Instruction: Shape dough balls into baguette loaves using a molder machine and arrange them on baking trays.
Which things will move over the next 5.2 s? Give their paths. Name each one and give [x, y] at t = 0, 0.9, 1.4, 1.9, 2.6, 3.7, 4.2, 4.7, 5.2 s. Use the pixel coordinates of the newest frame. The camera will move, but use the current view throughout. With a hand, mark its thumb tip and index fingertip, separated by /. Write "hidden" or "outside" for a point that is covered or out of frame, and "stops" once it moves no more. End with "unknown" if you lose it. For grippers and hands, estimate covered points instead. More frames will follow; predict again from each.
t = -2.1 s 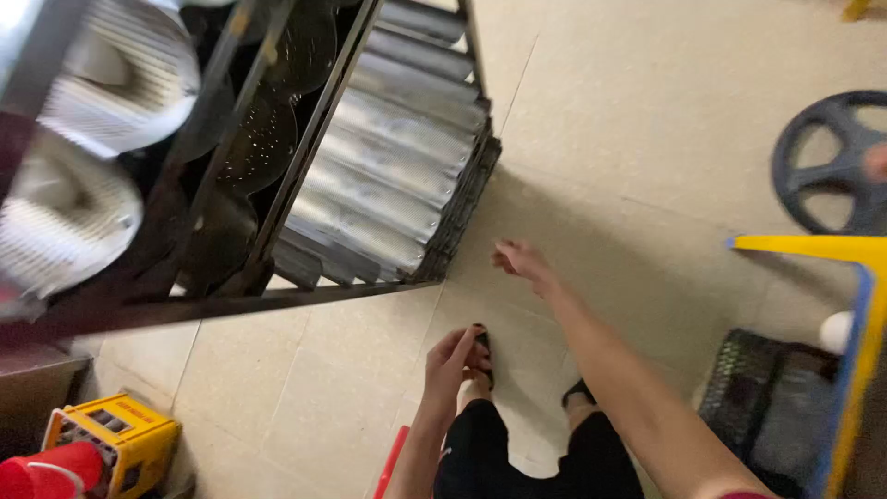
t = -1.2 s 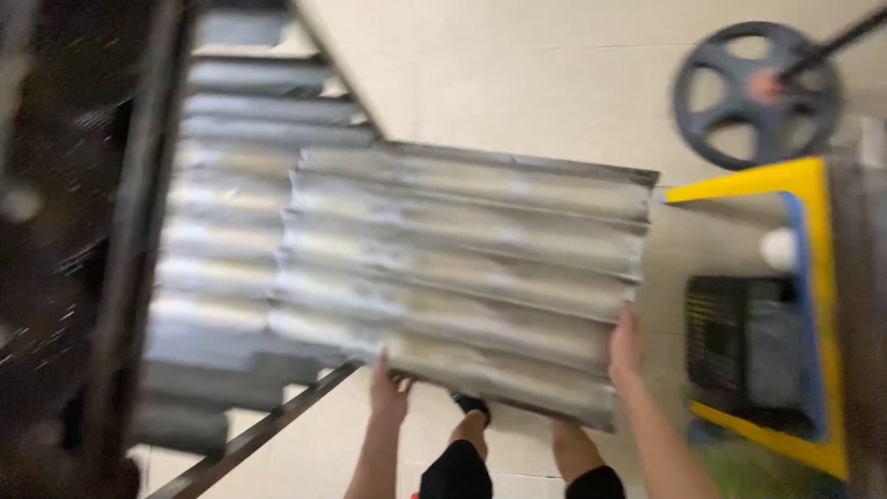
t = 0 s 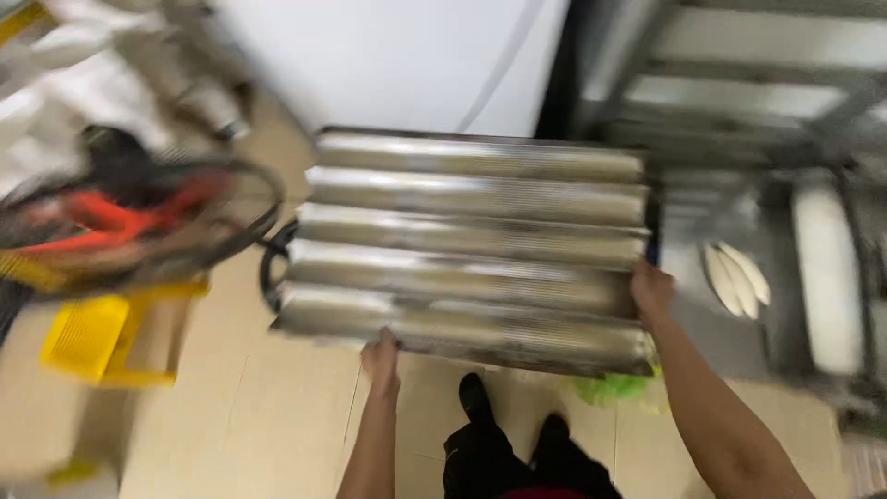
perforated baguette tray: [471, 249] [515, 222] stops
shaped dough loaf: [748, 273] [810, 262] [693, 204] [611, 155] [611, 155] [611, 155] [611, 155] [611, 155] hidden
shaped dough loaf: [736, 281] [736, 281] [736, 281] [736, 281] [794, 269] [609, 204] [609, 204] [609, 204] hidden
shaped dough loaf: [721, 281] [721, 281] [721, 281] [721, 281] [721, 281] [748, 278] [685, 278] [622, 248] hidden
left hand: [385, 326]/[388, 344] [761, 259]/[752, 253] [666, 192]/[653, 201] [565, 141]/[553, 138] [758, 233]/[736, 236] [667, 231]/[657, 229] [682, 254]/[678, 261] [592, 242]/[573, 241] [883, 344]/[865, 342]
right hand: [633, 267]/[632, 274] [799, 262]/[819, 244] [720, 208]/[709, 187] [686, 189]/[688, 173] [861, 246]/[823, 250] [770, 284]/[770, 277] [713, 267]/[690, 270] [702, 255]/[698, 240] outside

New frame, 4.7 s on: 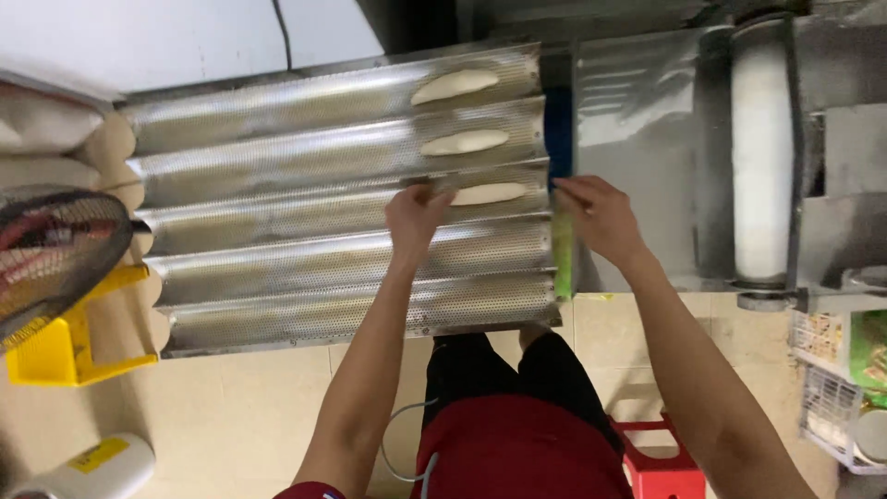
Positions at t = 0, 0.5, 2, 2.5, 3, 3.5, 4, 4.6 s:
left hand: [452, 195]/[436, 195] [739, 270]/[728, 265] outside outside outside outside outside outside
right hand: [561, 196]/[558, 178] [846, 345]/[854, 323] outside outside outside outside outside outside

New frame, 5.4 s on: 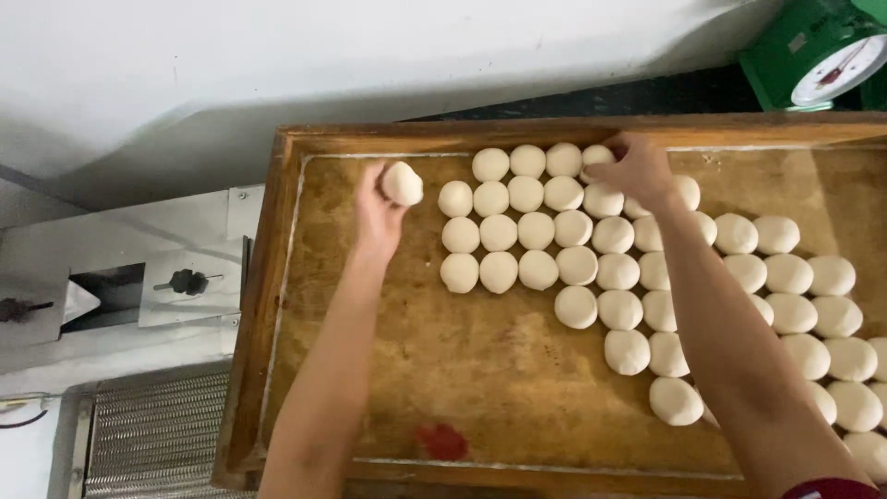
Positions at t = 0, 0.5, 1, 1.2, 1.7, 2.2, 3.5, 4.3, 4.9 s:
round dough ball: [402, 183] [281, 279] [121, 407] [117, 422] [147, 378] [113, 336] hidden hidden hidden
round dough ball: [491, 165] [446, 156] [107, 358] [103, 380] [87, 303] hidden hidden hidden hidden
round dough ball: [599, 161] [586, 161] [162, 274] [138, 277] hidden hidden hidden hidden hidden
left hand: [388, 162]/[387, 157] [469, 165]/[450, 153] [145, 347]/[165, 315] [131, 372]/[171, 342] [137, 349]/[191, 308] [102, 371]/[149, 314] unknown
right hand: [587, 172]/[610, 153] [605, 147]/[584, 138] [169, 286]/[162, 249] [150, 281]/[149, 262] [134, 297]/[137, 266] [160, 326]/[166, 287] outside outside outside

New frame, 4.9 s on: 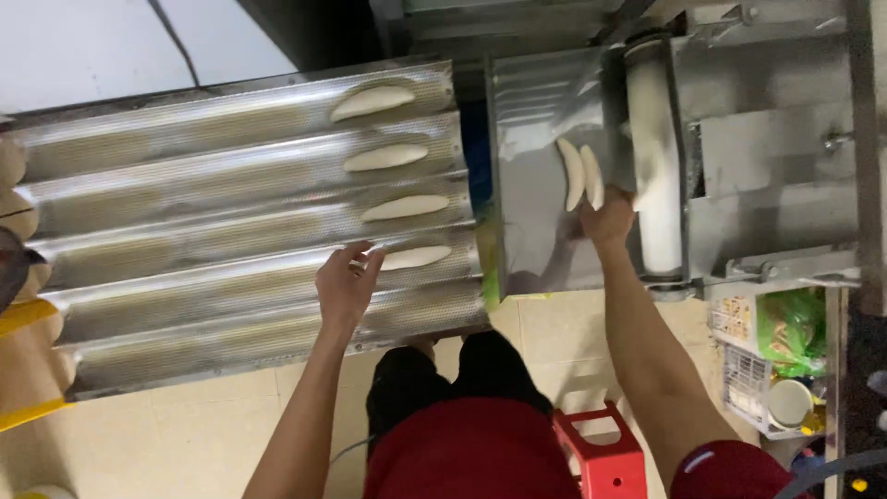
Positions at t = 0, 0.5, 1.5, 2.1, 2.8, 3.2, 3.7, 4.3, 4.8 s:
shaped dough loaf: [592, 176] [463, 194] [234, 118] stops
shaped dough loaf: hidden hidden [603, 188] [518, 172] [248, 175] [255, 165] stops
shaped dough loaf: hidden hidden [579, 179] [579, 179] [579, 179] [597, 178] [478, 186] [252, 227] [268, 213]
shaped dough loaf: hidden [608, 167] [608, 167] [608, 167] [608, 167] [608, 167] [608, 167] [608, 167] [593, 157]
left hand: [382, 252]/[369, 247] [419, 169]/[437, 168] [288, 149]/[295, 148] [465, 167]/[461, 164] [211, 175]/[197, 172] [365, 177]/[363, 172] [461, 184]/[464, 178] [234, 224]/[229, 227] [400, 207]/[400, 204]
right hand: [583, 196]/[601, 188] [467, 208]/[462, 184] [603, 190]/[625, 191] [522, 185]/[528, 157] [359, 159]/[359, 147] [585, 183]/[602, 193] [508, 186]/[504, 173] [308, 223]/[307, 207] [594, 167]/[609, 148]

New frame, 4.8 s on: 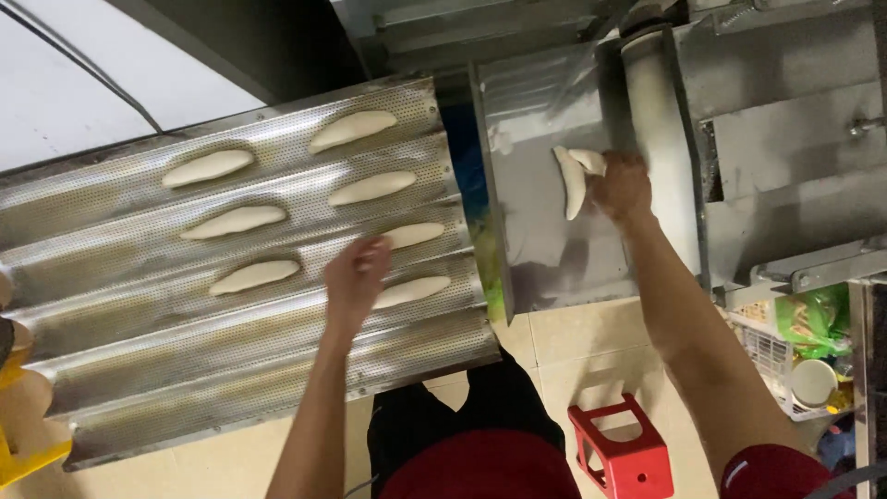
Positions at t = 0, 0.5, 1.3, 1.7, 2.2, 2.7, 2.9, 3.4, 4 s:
shaped dough loaf: [589, 162] [451, 268] [264, 322] [264, 322] [264, 322] [264, 322] hidden hidden hidden
shaped dough loaf: [571, 183] [571, 183] [571, 183] [567, 178] [440, 333] [398, 384] [398, 384] hidden hidden
left hand: [387, 247]/[386, 242] [419, 253]/[432, 254] [228, 335]/[207, 320] [390, 273]/[391, 260] [425, 306]/[431, 297] [372, 309]/[359, 300] [445, 284]/[440, 274] outside outside
right hand: [592, 175]/[606, 154] [450, 295]/[449, 258] [458, 231]/[458, 217] [567, 183]/[571, 171] [468, 321]/[458, 291] [512, 298]/[508, 284] [590, 315]/[588, 297] outside outside

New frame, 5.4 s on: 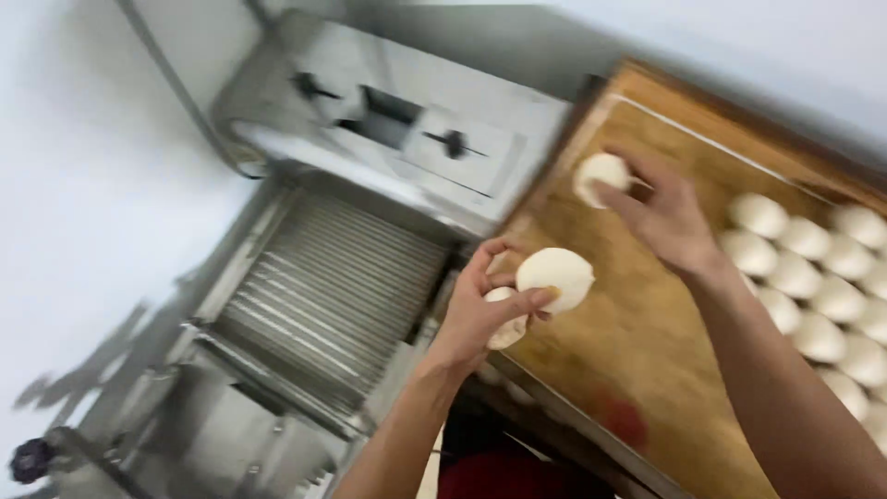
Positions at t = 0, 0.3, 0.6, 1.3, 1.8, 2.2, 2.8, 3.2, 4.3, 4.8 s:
round dough ball: [504, 317] [376, 251] [381, 209] [365, 143] hidden hidden hidden hidden hidden hidden
round dough ball: [554, 279] [401, 214] [400, 177] hidden hidden hidden hidden hidden hidden hidden
round dough ball: [601, 179] [421, 120] hidden hidden hidden hidden hidden hidden hidden hidden
round dough ball: [677, 155] [677, 155] [677, 155] [677, 155] [677, 155] [677, 155] [566, 229] [571, 238] [589, 274] [410, 264]
round dough ball: [701, 127] [701, 127] [701, 127] [701, 127] [701, 127] [701, 127] [701, 127] [640, 227] [636, 286] [414, 222]
round dough ball: hidden hidden hidden hidden hidden hidden outside outside [665, 148] [412, 150]
left hand: [547, 296]/[535, 257] [383, 206]/[405, 205] [377, 172]/[402, 167] [349, 167]/[394, 153] [425, 176]/[447, 159] [701, 276]/[686, 248] [592, 215]/[594, 212] [671, 237]/[643, 234] [595, 288]/[614, 249] [365, 205]/[398, 204]
right hand: [599, 187]/[609, 144] [409, 132]/[417, 111] [397, 151]/[405, 138] [369, 170]/[376, 141] [510, 109]/[511, 96] outside outside outside [672, 151]/[665, 137] [397, 136]/[407, 123]

